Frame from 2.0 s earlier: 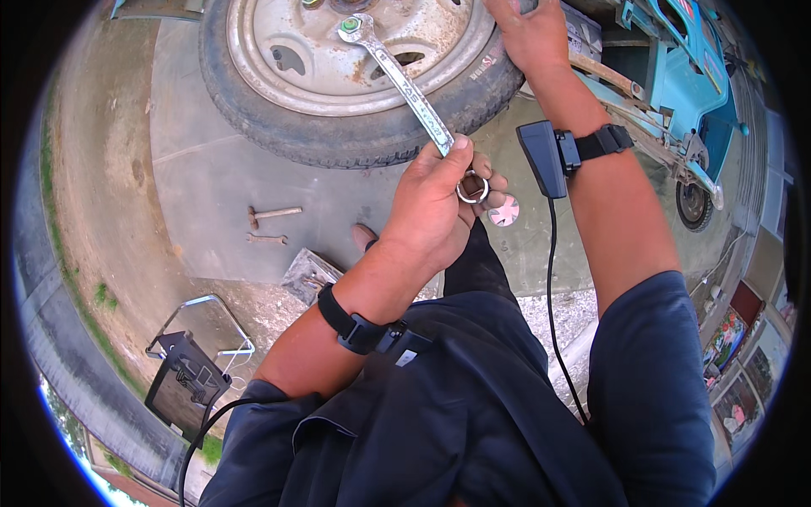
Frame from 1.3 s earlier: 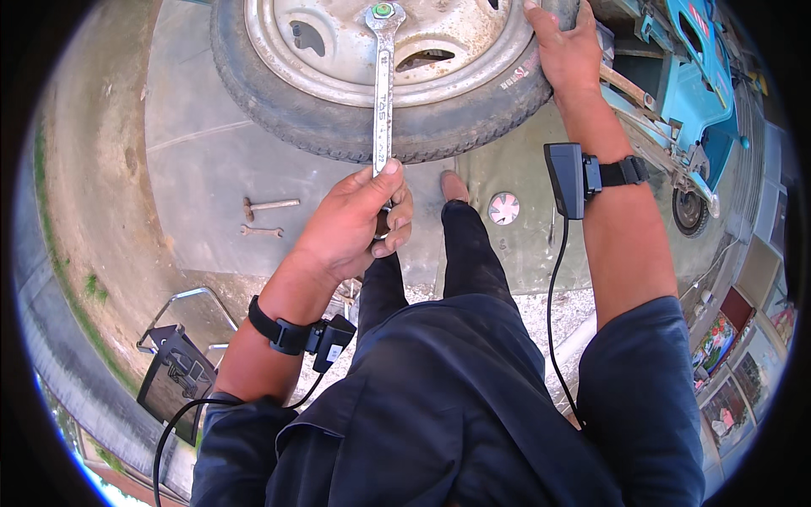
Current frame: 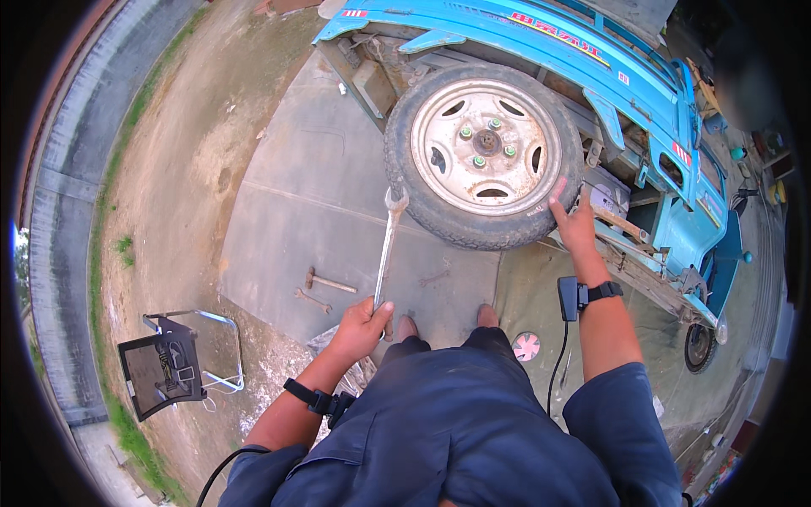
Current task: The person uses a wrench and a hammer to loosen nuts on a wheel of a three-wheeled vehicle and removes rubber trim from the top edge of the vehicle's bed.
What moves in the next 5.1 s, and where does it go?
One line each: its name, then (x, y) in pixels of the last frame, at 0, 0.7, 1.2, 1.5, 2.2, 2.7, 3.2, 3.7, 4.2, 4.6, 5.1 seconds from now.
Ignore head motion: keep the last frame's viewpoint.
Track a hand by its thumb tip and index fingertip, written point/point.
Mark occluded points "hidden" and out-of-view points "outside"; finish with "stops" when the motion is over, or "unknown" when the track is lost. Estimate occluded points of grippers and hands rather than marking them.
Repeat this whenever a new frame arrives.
large silver combination wrench: (387, 253) (402, 321) (537, 376) (586, 392) (585, 397) (559, 418) (559, 422) (561, 420) (562, 416) stops
left hand: (390, 305)/(383, 320) (377, 348)/(363, 353) (507, 389)/(490, 380) (567, 403)/(557, 390) (523, 367)/(511, 352) (484, 371)/(473, 360) (478, 374)/(467, 364) stops
right hand: (552, 196)/(573, 182) (533, 395)/(539, 394) (549, 409)/(551, 397) (575, 394)/(551, 390) (572, 406)/(568, 407) (548, 428)/(544, 431) (548, 430)/(545, 432) (550, 426)/(548, 430) stops

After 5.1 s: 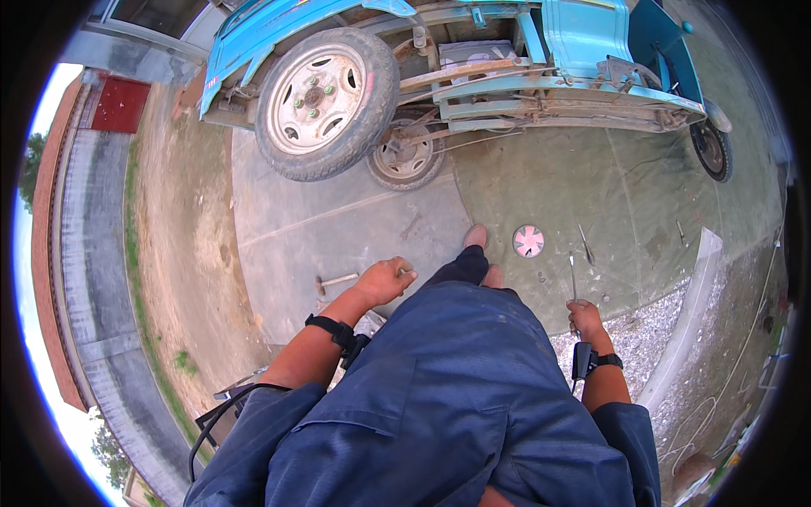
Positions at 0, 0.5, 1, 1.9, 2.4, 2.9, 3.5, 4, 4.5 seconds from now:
large silver combination wrench: (574, 286) (575, 287) (574, 286) (572, 285) (542, 232) (403, 141) (354, 92) (359, 127) (357, 134)
left hand: (413, 276)/(406, 274) (415, 273)/(408, 273) (415, 276)/(408, 274) (414, 276)/(407, 275) (434, 257)/(428, 258) (434, 159)/(449, 158) (351, 109)/(348, 114) (356, 137)/(351, 137) (353, 141)/(349, 142)
right hand: (567, 302)/(567, 306) (569, 303)/(569, 307) (568, 304)/(568, 307) (566, 303)/(566, 304) (544, 261)/(542, 251) (435, 195)/(432, 138) (471, 24)/outside outside outside

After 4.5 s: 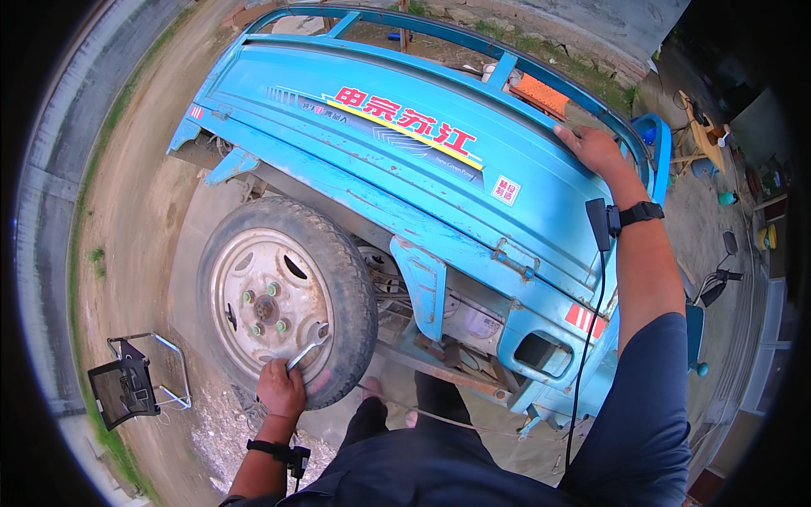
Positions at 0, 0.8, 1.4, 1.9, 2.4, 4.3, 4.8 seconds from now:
large silver combination wrench: (299, 359) (307, 359) (307, 358) (308, 357) (303, 360) (292, 338) (300, 348)
right hand: (556, 130)/(576, 138) (564, 121)/(589, 136) (611, 130)/(591, 108) unknown

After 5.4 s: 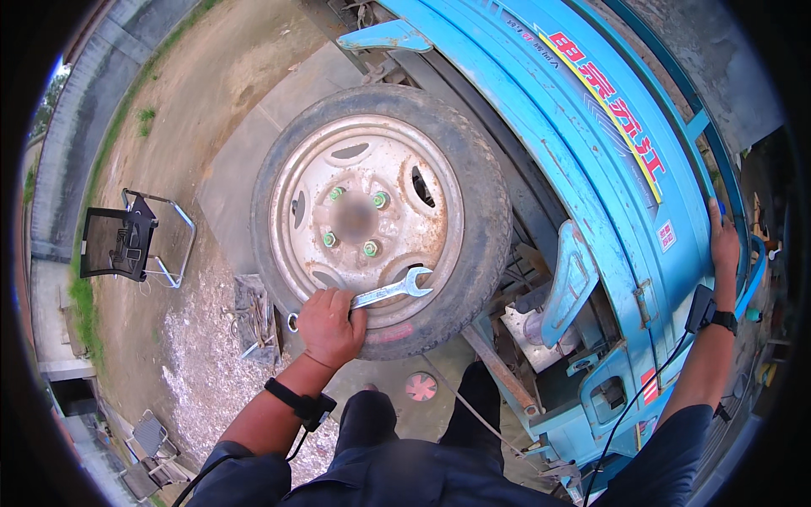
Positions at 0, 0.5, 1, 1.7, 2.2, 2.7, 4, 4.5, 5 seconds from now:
large silver combination wrench: (371, 298) (368, 298) (365, 292) (368, 283) (369, 281) (339, 278) (215, 172) (287, 116) (335, 138)
left hand: (355, 305)/(351, 299) (352, 307)/(349, 299) (349, 302)/(345, 295) (350, 292)/(344, 285) (356, 291)/(349, 286) (333, 295)/(321, 288) (205, 200)/(212, 200) (250, 45)/(257, 62) outside
right hand: (715, 202)/(718, 218) (713, 205)/(726, 215) (714, 209)/(722, 210) (589, 345)/(641, 315) (599, 345)/(636, 315) (604, 341)/(636, 311) (191, 184)/(209, 187) (302, 89)/(302, 102) (355, 124)/(356, 133)

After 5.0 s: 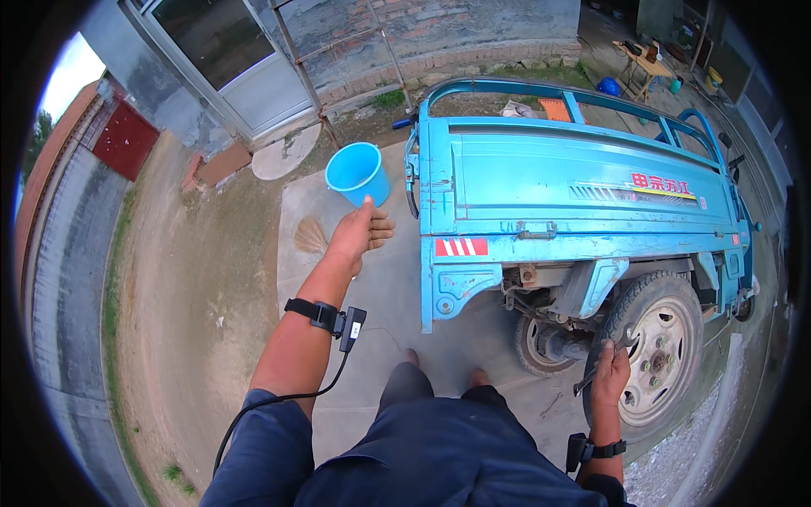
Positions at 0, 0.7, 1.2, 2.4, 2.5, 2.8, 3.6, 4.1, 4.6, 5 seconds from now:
large silver combination wrench: (603, 364) (606, 360) (611, 354) (615, 357) (614, 362) (610, 364) (610, 396) (505, 432) (399, 344) (380, 212)
left hand: (367, 197)/(386, 216) (424, 86)/(428, 100) (427, 88)/(423, 90) (413, 90)/(413, 93) (414, 90)/(414, 93) (406, 86)/(407, 90) (436, 96)/(433, 99) (448, 95)/(446, 104) (443, 103)/(442, 123) (439, 111)/(436, 134)
right hand: (610, 345)/(604, 348) (612, 351)/(628, 348) (613, 348)/(628, 350) (614, 353)/(629, 354) (614, 356)/(629, 357) (608, 364)/(625, 363) (623, 380)/(633, 376) (530, 426)/(545, 413) (425, 348)/(445, 348) (400, 206)/(413, 215)

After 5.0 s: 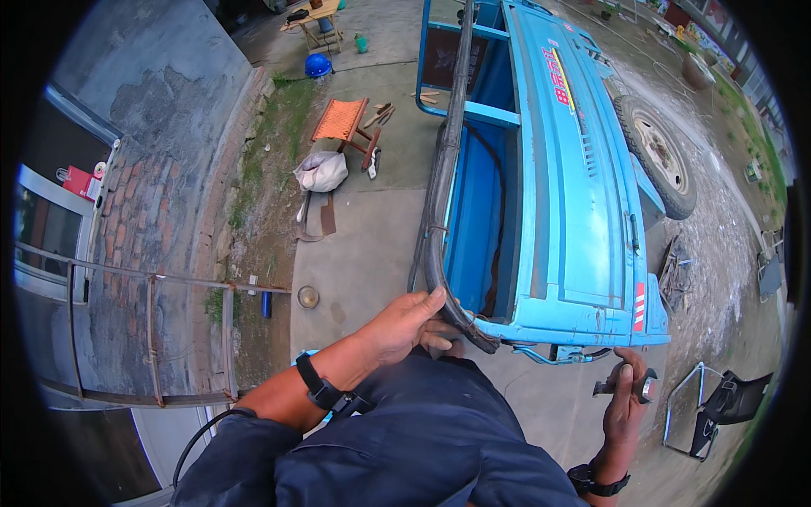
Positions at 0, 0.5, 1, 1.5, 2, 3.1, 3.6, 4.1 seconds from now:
large silver combination wrench: (623, 388) (468, 368) (421, 332) (442, 313) (429, 311) (475, 292) (490, 269) (504, 246)
blue three-wheeled cargo vehicle: (545, 196) (545, 196) (545, 183) (548, 184) (547, 180) (507, 213) (528, 228) (523, 211)
left hand: (442, 286)/(464, 302) (471, 295)/(472, 325) (444, 300)/(441, 316) (467, 145)/(484, 147) (473, 141)/(484, 150) (512, 123)/(520, 134) (569, 132)/(584, 135) (531, 86)/(538, 84)
right hand: (630, 366)/(620, 354) (484, 364)/(511, 336) (430, 305)/(449, 289) (456, 294)/(471, 299) (449, 291)/(468, 308) (487, 310)/(524, 311) unknown

